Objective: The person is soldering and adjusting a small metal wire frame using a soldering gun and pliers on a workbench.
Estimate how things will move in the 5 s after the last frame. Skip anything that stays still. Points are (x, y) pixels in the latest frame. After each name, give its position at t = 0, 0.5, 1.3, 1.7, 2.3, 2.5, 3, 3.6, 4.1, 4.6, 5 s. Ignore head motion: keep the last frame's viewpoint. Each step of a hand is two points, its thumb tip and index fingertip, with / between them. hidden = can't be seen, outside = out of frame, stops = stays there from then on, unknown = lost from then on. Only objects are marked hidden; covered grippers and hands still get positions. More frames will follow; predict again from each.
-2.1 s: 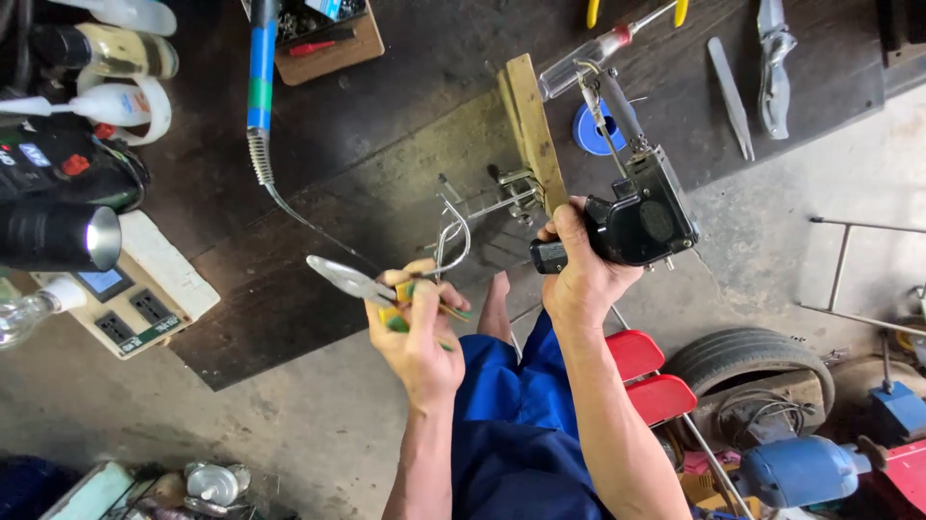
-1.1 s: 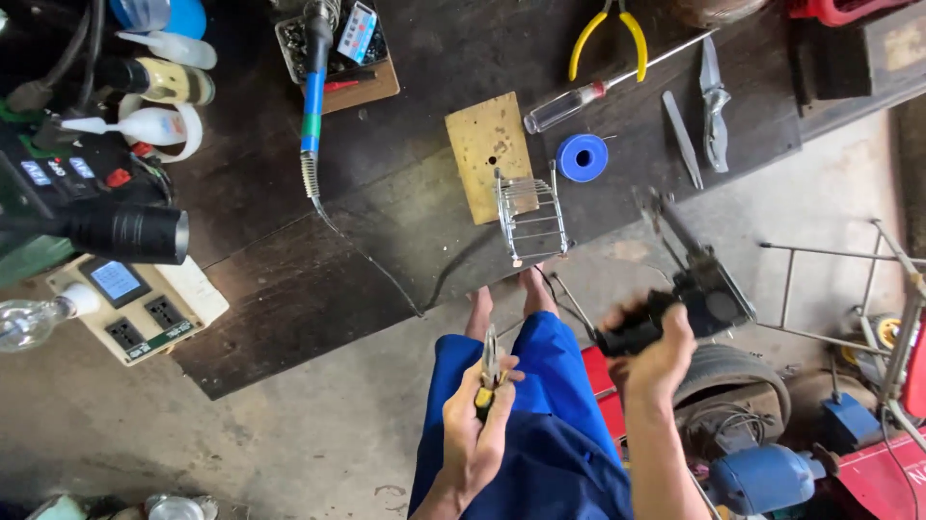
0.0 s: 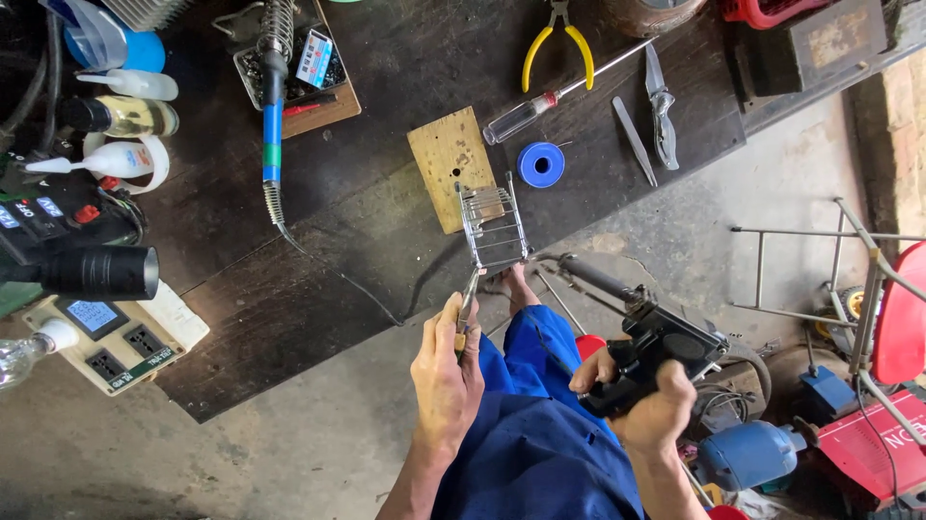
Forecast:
black soldering gun: (663, 344) (655, 335) (628, 321) (624, 314) (618, 310) (617, 314) (628, 310) (622, 307) (621, 308) (622, 308) (623, 300)
long-nose pliers with yellow-green grips: (466, 315) (468, 314) (475, 312) (478, 312) (480, 311) (481, 312) (492, 312) stops
left hand: (476, 327)/(457, 298) (477, 329)/(459, 301) (489, 332)/(475, 313) (490, 328)/(483, 329) (488, 323)/(484, 329) (488, 323)/(489, 329) (502, 322)/(506, 331) (505, 321)/(511, 329) stops
right hand: (670, 364)/(608, 362) (663, 368)/(612, 350) (629, 353)/(596, 342) (622, 344)/(598, 337) (615, 346)/(597, 340) (615, 350)/(600, 351) (626, 344)/(597, 358) (620, 339)/(601, 341) (620, 342)/(605, 344) (622, 341)/(603, 348) (625, 332)/(600, 348)

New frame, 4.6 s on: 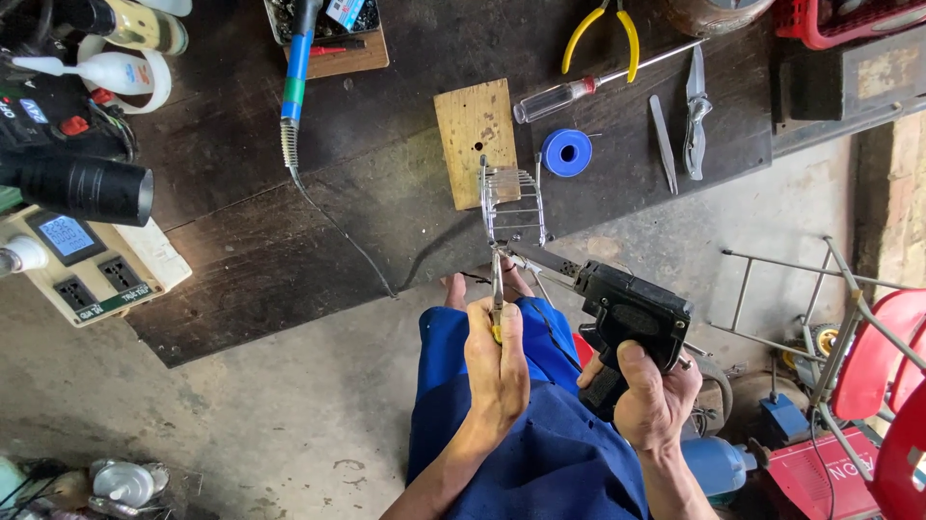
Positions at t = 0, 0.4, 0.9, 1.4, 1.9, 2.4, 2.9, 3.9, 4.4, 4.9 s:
black soldering gun: (631, 309) (634, 301) (633, 296) (636, 298) (634, 299) (636, 301) (634, 294) (632, 285) (632, 297) (614, 310)
right hand: (627, 342)/(603, 347) (633, 333)/(602, 347) (633, 328)/(610, 342) (637, 332)/(613, 338) (632, 332)/(610, 344) (633, 333)/(611, 351) (632, 326)/(610, 335) (634, 318)/(610, 335) (631, 331)/(612, 341) (613, 352)/(602, 362)

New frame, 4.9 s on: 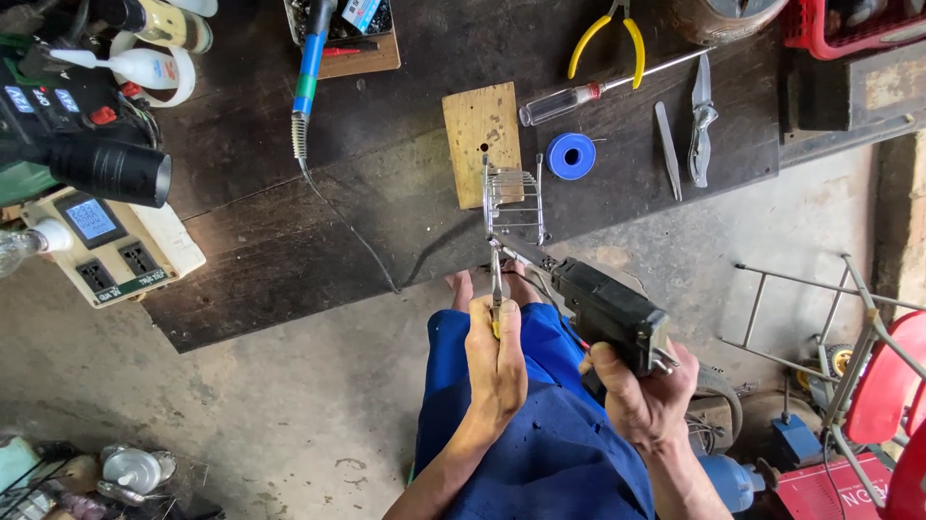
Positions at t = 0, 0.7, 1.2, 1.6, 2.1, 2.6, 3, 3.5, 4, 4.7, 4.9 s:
black soldering gun: (608, 309) (598, 317) (615, 314) (621, 308) (624, 308) (629, 290) (629, 290) (631, 298) (619, 340) (647, 321) (646, 318)
long-nose pliers with yellow-green grips: (496, 292) (497, 294) (497, 292) (496, 292) (496, 292) (496, 291) (496, 291) (496, 291) (510, 292) (520, 286) (516, 286)
right hand: (604, 350)/(595, 360) (590, 355)/(593, 363) (609, 354)/(601, 349) (615, 343)/(597, 352) (619, 340)/(604, 341) (627, 315)/(594, 354) (630, 316)/(599, 340) (630, 329)/(606, 330) (610, 381)/(652, 350) (629, 358)/(665, 337) (628, 352)/(667, 342)

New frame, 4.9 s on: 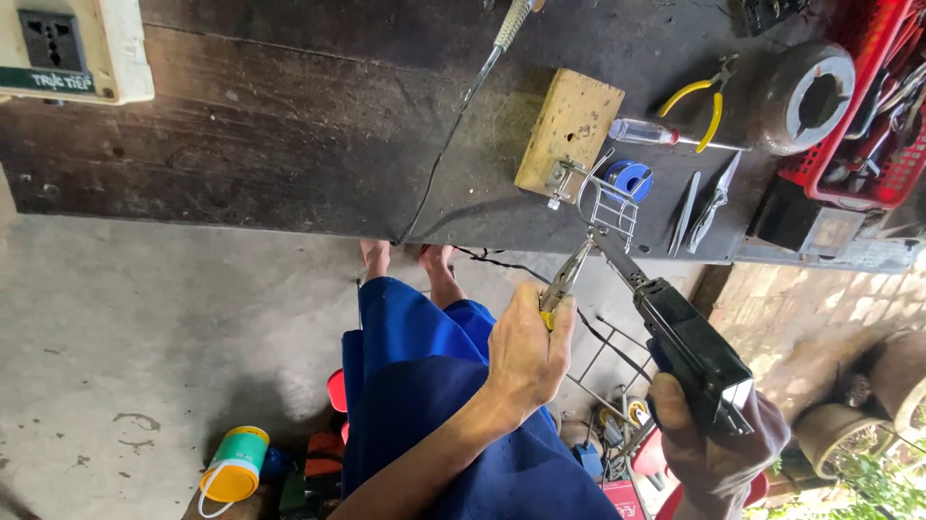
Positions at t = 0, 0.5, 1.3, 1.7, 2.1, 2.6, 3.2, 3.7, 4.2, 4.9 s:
black soldering gun: (689, 348) (677, 356) (721, 351) (713, 341) (711, 338) (709, 330) (710, 329) (706, 331) stops
right hand: (666, 374)/(698, 373) (649, 380)/(679, 378) (701, 388)/(707, 366) (689, 369)/(673, 352) (693, 370)/(694, 345) (699, 359)/(653, 348) (708, 354)/(652, 344) (702, 357)/(645, 351) (698, 358)/(640, 350) (695, 359)/(645, 343)

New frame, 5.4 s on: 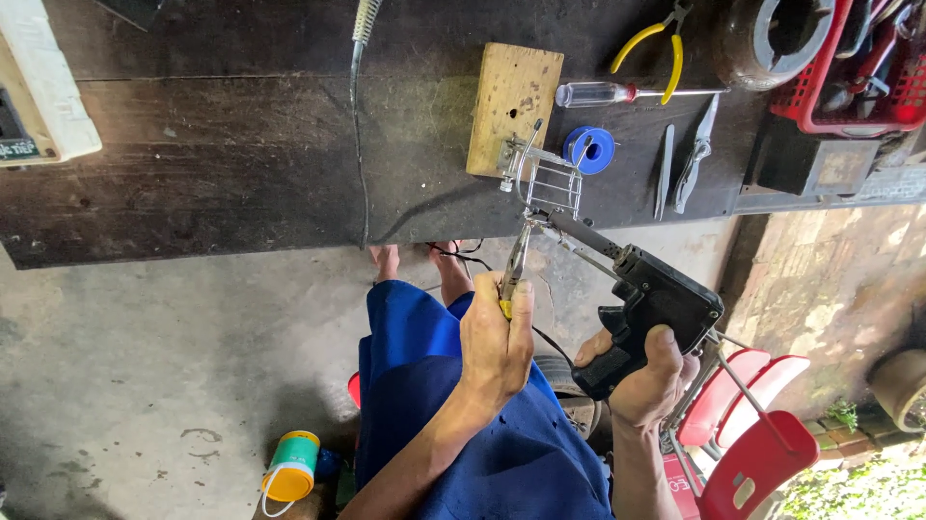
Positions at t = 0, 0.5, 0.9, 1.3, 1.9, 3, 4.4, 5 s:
black soldering gun: (663, 298) (666, 297) (662, 294) (661, 297) (658, 298) (656, 304) (644, 317) (638, 315)
right hand: (655, 330)/(603, 325) (664, 323)/(613, 307) (677, 318)/(594, 353) (676, 321)/(591, 352) (666, 323)/(592, 356) (647, 333)/(583, 363) (637, 358)/(642, 342) (628, 355)/(643, 344)

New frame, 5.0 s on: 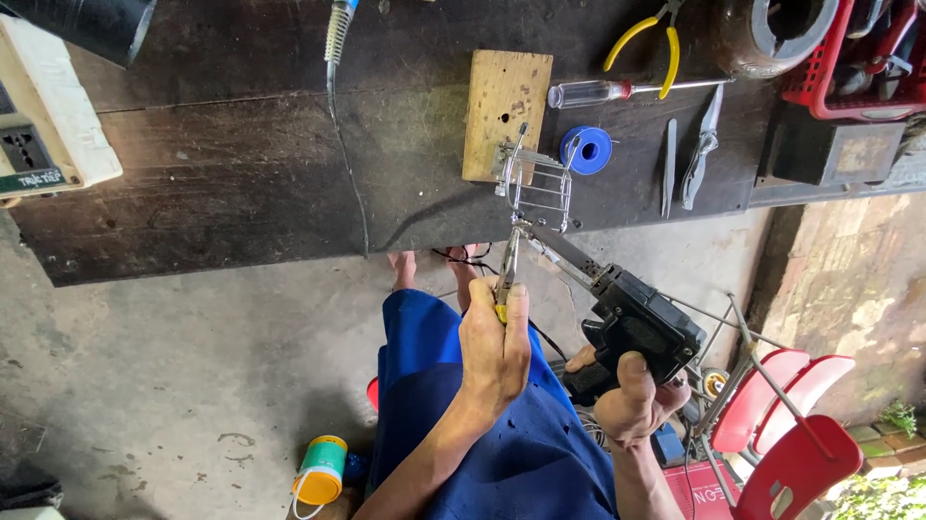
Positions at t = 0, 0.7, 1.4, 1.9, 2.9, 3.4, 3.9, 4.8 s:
black soldering gun: (642, 316) (644, 315) (643, 309) (640, 313) (639, 310) (639, 308) (637, 308) (693, 336)
right hand: (632, 358)/(648, 346) (634, 357)/(639, 344) (636, 350)/(644, 330) (635, 357)/(641, 356) (629, 354)/(632, 354) (635, 347)/(637, 330) (624, 350)/(631, 351) (684, 370)/(612, 372)

